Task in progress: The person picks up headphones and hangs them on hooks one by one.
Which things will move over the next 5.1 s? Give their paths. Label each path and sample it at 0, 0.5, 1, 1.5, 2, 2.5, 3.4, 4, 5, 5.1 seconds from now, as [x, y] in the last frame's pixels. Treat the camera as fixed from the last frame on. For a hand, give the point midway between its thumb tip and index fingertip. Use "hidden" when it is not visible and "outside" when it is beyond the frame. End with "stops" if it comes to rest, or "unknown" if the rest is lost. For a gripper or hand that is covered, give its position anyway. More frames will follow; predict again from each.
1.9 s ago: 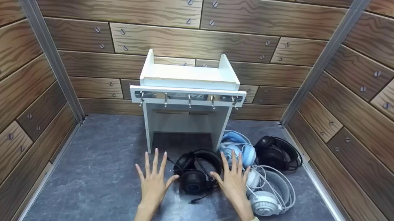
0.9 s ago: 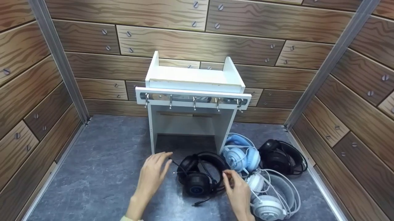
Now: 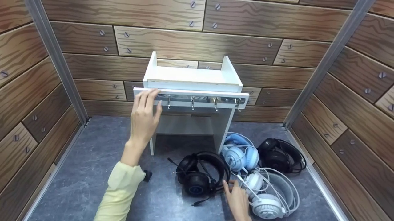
black headset with microphone: [201, 174] [201, 174] [201, 174] [198, 174] [195, 173] [197, 170] [205, 173] [213, 167] [226, 155] [228, 153]
left hand: [168, 99] [174, 90] [175, 90] unknown
right hand: [232, 182] [230, 179] [231, 179] [228, 177] [226, 168] [229, 161] [235, 157] [244, 153] [257, 139] [259, 137]

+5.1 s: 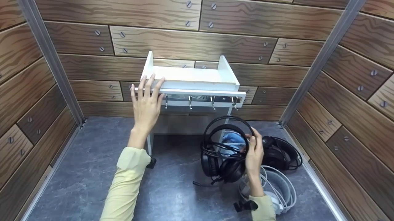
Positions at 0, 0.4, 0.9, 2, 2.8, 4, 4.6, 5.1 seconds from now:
black headset with microphone: [226, 152] [230, 146] [230, 142] [231, 138] [230, 133] stops
right hand: [256, 135] [260, 128] [259, 126] [258, 121] [256, 120] [264, 125] [277, 144] [284, 165]

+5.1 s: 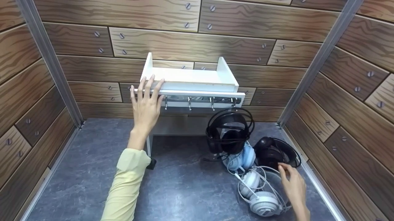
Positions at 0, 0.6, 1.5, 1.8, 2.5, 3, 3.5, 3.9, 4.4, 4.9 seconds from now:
white headset with microphone: [265, 192] [265, 192] [265, 191] [265, 190] [266, 190] [263, 187] [255, 183] [246, 179] [231, 172] [221, 160]
right hand: [283, 166] [293, 186] [291, 190] [294, 185] [299, 177] [292, 170] [286, 163] [274, 158] [259, 148] [248, 134]

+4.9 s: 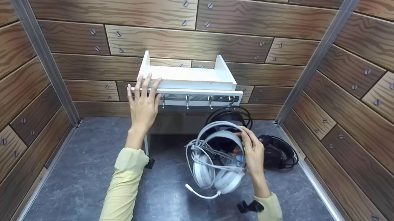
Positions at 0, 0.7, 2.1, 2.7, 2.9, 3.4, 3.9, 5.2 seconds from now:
white headset with microphone: [219, 158] [209, 141] [205, 137] stops
right hand: [245, 132] [235, 115] [228, 117] [238, 122] [249, 125] [269, 132] [264, 140] [251, 154]

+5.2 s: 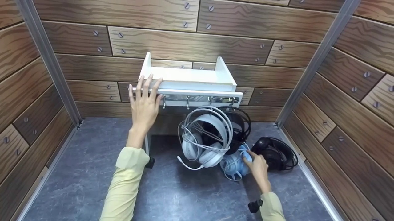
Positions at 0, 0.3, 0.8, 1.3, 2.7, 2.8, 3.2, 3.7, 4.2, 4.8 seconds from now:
light blue headset: [236, 161] [235, 165] [236, 172] [237, 177] [238, 182] [239, 182] [241, 185] [243, 186] stops
right hand: [251, 156] [252, 160] [253, 169] [253, 176] [256, 171] [256, 175] [259, 182] [268, 178] stops

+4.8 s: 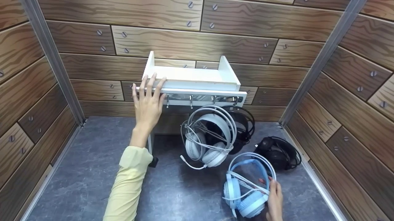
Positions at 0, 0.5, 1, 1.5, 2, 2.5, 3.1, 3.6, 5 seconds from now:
light blue headset: [249, 187] [249, 190] [251, 189] [249, 187] [235, 182] [214, 172] [202, 156] [196, 142] [187, 140]
right hand: [274, 178] [277, 182] [282, 182] [282, 180] [268, 174] [247, 162] [236, 145] [228, 133] [211, 142]

